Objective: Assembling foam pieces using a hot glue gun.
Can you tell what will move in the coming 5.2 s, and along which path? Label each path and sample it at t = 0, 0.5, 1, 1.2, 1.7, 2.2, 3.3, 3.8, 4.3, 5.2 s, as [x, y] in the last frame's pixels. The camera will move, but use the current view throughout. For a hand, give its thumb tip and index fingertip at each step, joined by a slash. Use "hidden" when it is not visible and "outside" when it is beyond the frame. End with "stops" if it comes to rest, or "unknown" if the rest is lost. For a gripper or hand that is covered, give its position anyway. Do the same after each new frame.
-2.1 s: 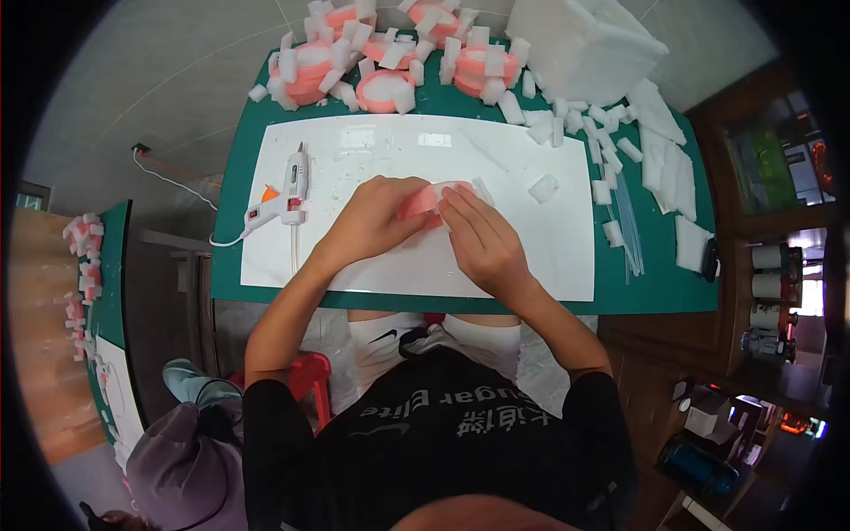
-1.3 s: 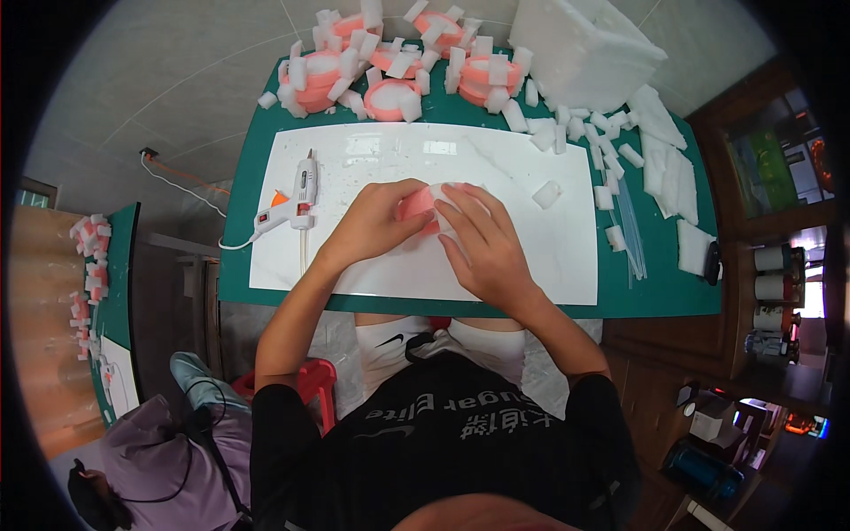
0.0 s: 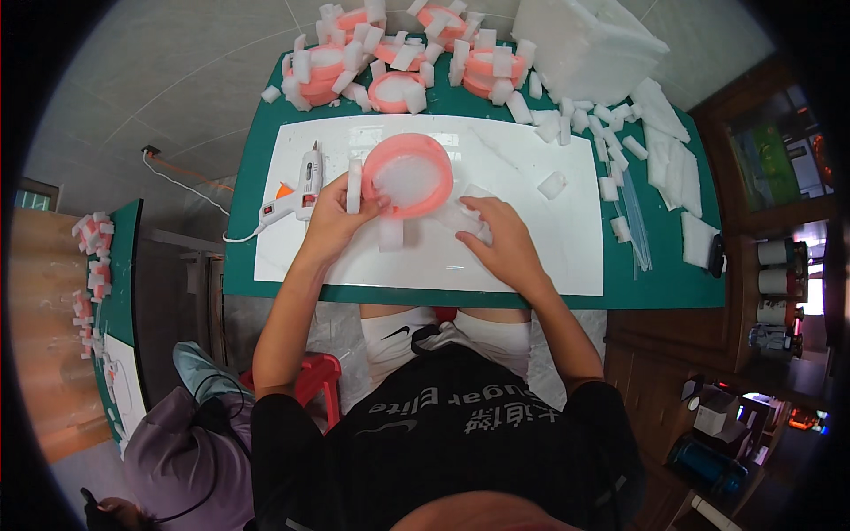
pink foam ring: [406, 177] [418, 188] [444, 199] [454, 192] [452, 191] [449, 192] [446, 197] [449, 198] [450, 200] [458, 203]
white hot glue gun: [308, 187] [308, 187] [308, 187] [308, 187] [309, 188] [345, 229] [363, 228] [343, 207] [321, 191] [323, 191]
white foam block: [465, 216] [488, 186] [499, 195] [510, 193] [507, 192] [502, 193] [498, 196] [503, 195] [502, 194] [512, 197]
left hand: [383, 201]/[378, 185] [396, 215]/[393, 188] [423, 232]/[423, 191] [321, 212]/[327, 178] [278, 214]/[293, 184] [343, 260]/[332, 245] [361, 255]/[342, 248] [346, 230]/[336, 206] [304, 221]/[303, 192] [411, 257]/[403, 217]
right hand: [466, 231]/[468, 200] [496, 210]/[501, 172] [469, 221]/[481, 163] [477, 212]/[493, 161] [475, 211]/[494, 160] [472, 211]/[491, 161] [469, 213]/[487, 164] [474, 215]/[491, 165] [473, 214]/[489, 166] [482, 219]/[499, 168]

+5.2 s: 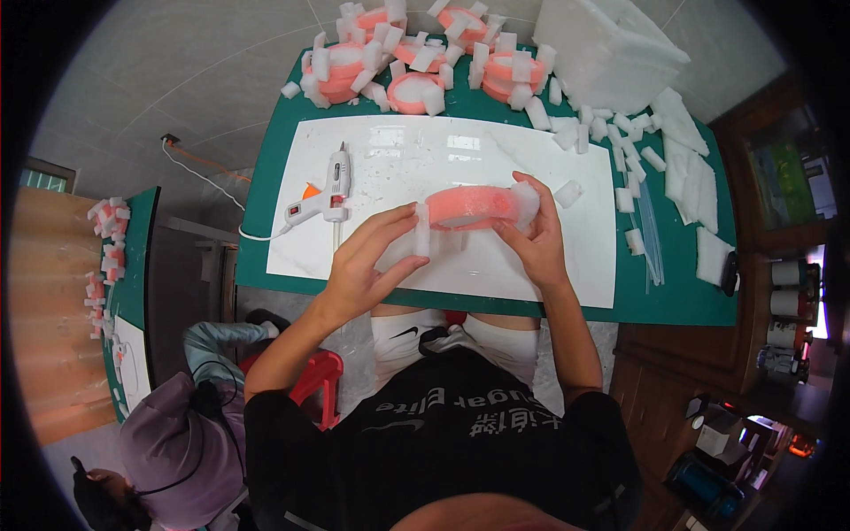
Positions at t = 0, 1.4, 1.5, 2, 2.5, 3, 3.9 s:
pink foam ring: [470, 208] [459, 214] [460, 212] [459, 209] [462, 212] [468, 218] [470, 234]
white foam block: [525, 204] [533, 205] [530, 209] [494, 215] [495, 205] [496, 205] [495, 216]
left hand: [420, 261]/[414, 220] [413, 247]/[426, 219] [417, 244]/[429, 217] [429, 242]/[434, 222] [434, 243]/[440, 225] [441, 246]/[446, 231] [444, 256]/[449, 247]
right hand: [494, 225]/[513, 175] [515, 227]/[526, 176] [520, 229]/[534, 182] [499, 231]/[503, 188] [503, 224]/[502, 184] [503, 220]/[507, 180] [498, 228]/[500, 198]

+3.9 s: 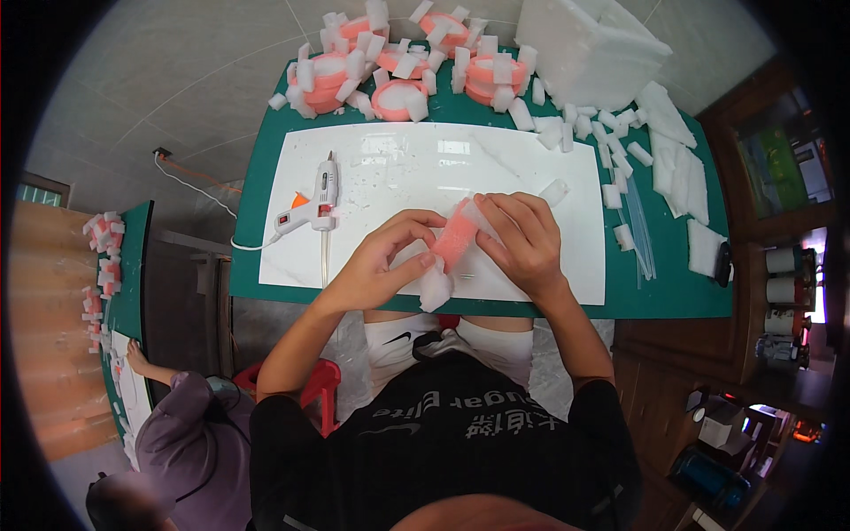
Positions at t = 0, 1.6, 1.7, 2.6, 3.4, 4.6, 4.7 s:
pink foam ring: [456, 236] [446, 238] [447, 238] [431, 233] [434, 226] [460, 203] [461, 204]
white foam block: [479, 218] [481, 217] [481, 216] [457, 193] [446, 167] [448, 182] [443, 191]
left hand: [430, 260]/[435, 250] [426, 252]/[427, 241] [424, 251]/[426, 241] [385, 219]/[404, 219] [381, 208]/[404, 207] [397, 231]/[396, 199] [391, 230]/[391, 193]
right hand: [483, 230]/[483, 200] [482, 246]/[494, 172] [483, 251]/[497, 172] [583, 203]/[577, 198] [466, 243]/[464, 194] [476, 231]/[493, 186] [474, 233]/[488, 191]

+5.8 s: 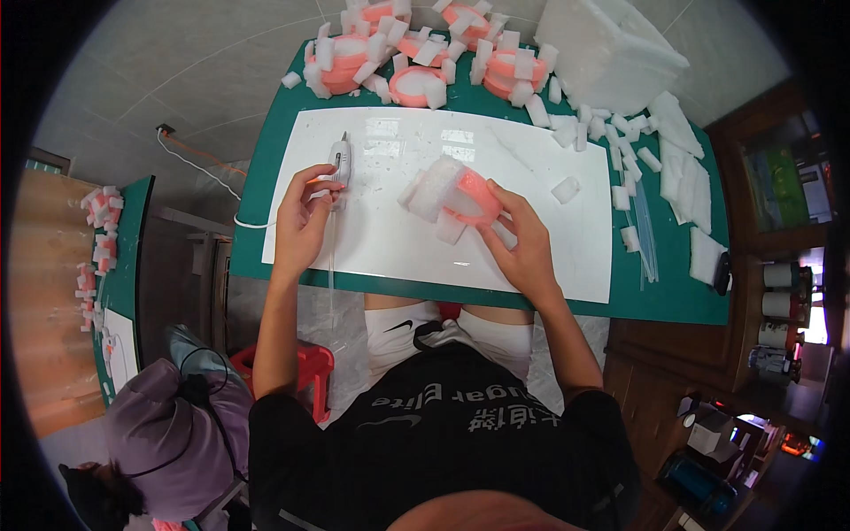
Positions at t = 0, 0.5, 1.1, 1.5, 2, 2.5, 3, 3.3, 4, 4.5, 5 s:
white hot glue gun: [337, 174] [337, 178] [337, 179] [361, 211] [382, 213] [362, 200] [319, 183] stops
white foam block: [434, 189] [413, 184] [408, 201] [410, 202] [413, 203] [416, 204] [409, 203] [413, 204] hidden hidden hidden
white foam block: hidden hidden hidden hidden hidden hidden hidden hidden [596, 139] [484, 198] [476, 199]
left hand: [327, 198]/[331, 166] [307, 201]/[314, 165] [309, 203]/[320, 173] [358, 232]/[350, 224] [379, 233]/[364, 229] [357, 218]/[352, 204] [297, 209]/[300, 179] [378, 195]/[385, 155] [439, 196]/[448, 167] [449, 203]/[459, 170] [451, 202]/[458, 171]
right hand: [483, 225]/[490, 185] [491, 207]/[500, 158] [487, 209]/[484, 172] [488, 215]/[488, 172] [483, 216]/[485, 177] [489, 214]/[490, 177] [482, 216]/[482, 180] [489, 217]/[489, 181] [580, 142]/[597, 130] [469, 217]/[489, 185] [459, 220]/[481, 190]

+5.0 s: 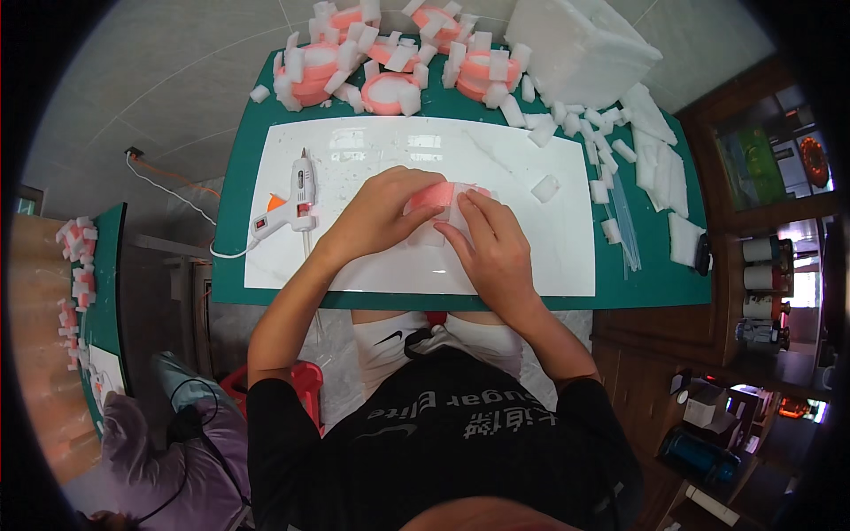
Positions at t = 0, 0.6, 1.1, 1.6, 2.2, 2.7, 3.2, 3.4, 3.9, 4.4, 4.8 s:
pink foam ring: [437, 202] [440, 201] [443, 203] [443, 213] [399, 105] [399, 36] [410, 35] stops
white foam block: hidden hidden [382, 233] [381, 238] [345, 146] hidden hidden hidden hidden hidden hidden
white foam block: [460, 207] [459, 204] [424, 171] [425, 177] hidden hidden hidden hidden hidden hidden hidden
small flat white foam piece: [432, 235] [432, 235] [432, 235] [432, 235] [432, 235] [432, 235] [432, 235] [432, 235] [432, 235] [432, 235] [510, 169]
left hand: [433, 211]/[438, 179] [430, 205]/[434, 175] [411, 195]/[420, 174] [412, 201]/[423, 183] [359, 100]/[365, 97] [375, 37]/[369, 44] [358, 61]/[360, 61] [326, 90]/[327, 84] [229, 184]/[232, 185] [224, 122]/[226, 120] [211, 140]/[210, 136]
right hand: [444, 229]/[464, 197] [459, 230]/[472, 189] [507, 199]/[483, 178] [499, 210]/[473, 186] [548, 205]/[520, 189] [537, 224]/[520, 212] [531, 224]/[514, 215] [533, 229]/[528, 213] [550, 205]/[538, 205] [511, 170]/[504, 170] [482, 188]/[482, 172]

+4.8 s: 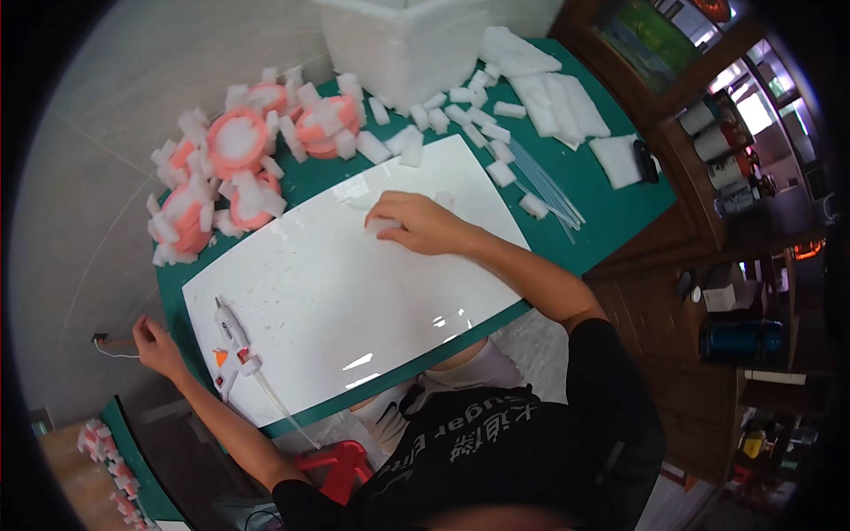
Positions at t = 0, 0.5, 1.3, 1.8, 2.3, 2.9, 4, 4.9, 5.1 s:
small flat white foam piece: [382, 226] [385, 207] hidden hidden hidden hidden hidden hidden hidden
left hand: [146, 319]/[144, 315] [156, 309]/[154, 306] [219, 207]/[219, 170] [237, 194]/[241, 155] [245, 180]/[239, 149] [243, 179]/[239, 148] [245, 186]/[237, 156] [237, 189]/[227, 163] [237, 182]/[225, 155]
right hand: [380, 243]/[372, 227] [393, 213]/[385, 198] [304, 168]/[281, 143] [275, 164]/[256, 144] [264, 173]/[248, 146] [255, 172]/[245, 153] [255, 179]/[246, 155] [244, 184]/[247, 171] [243, 182]/[238, 162]

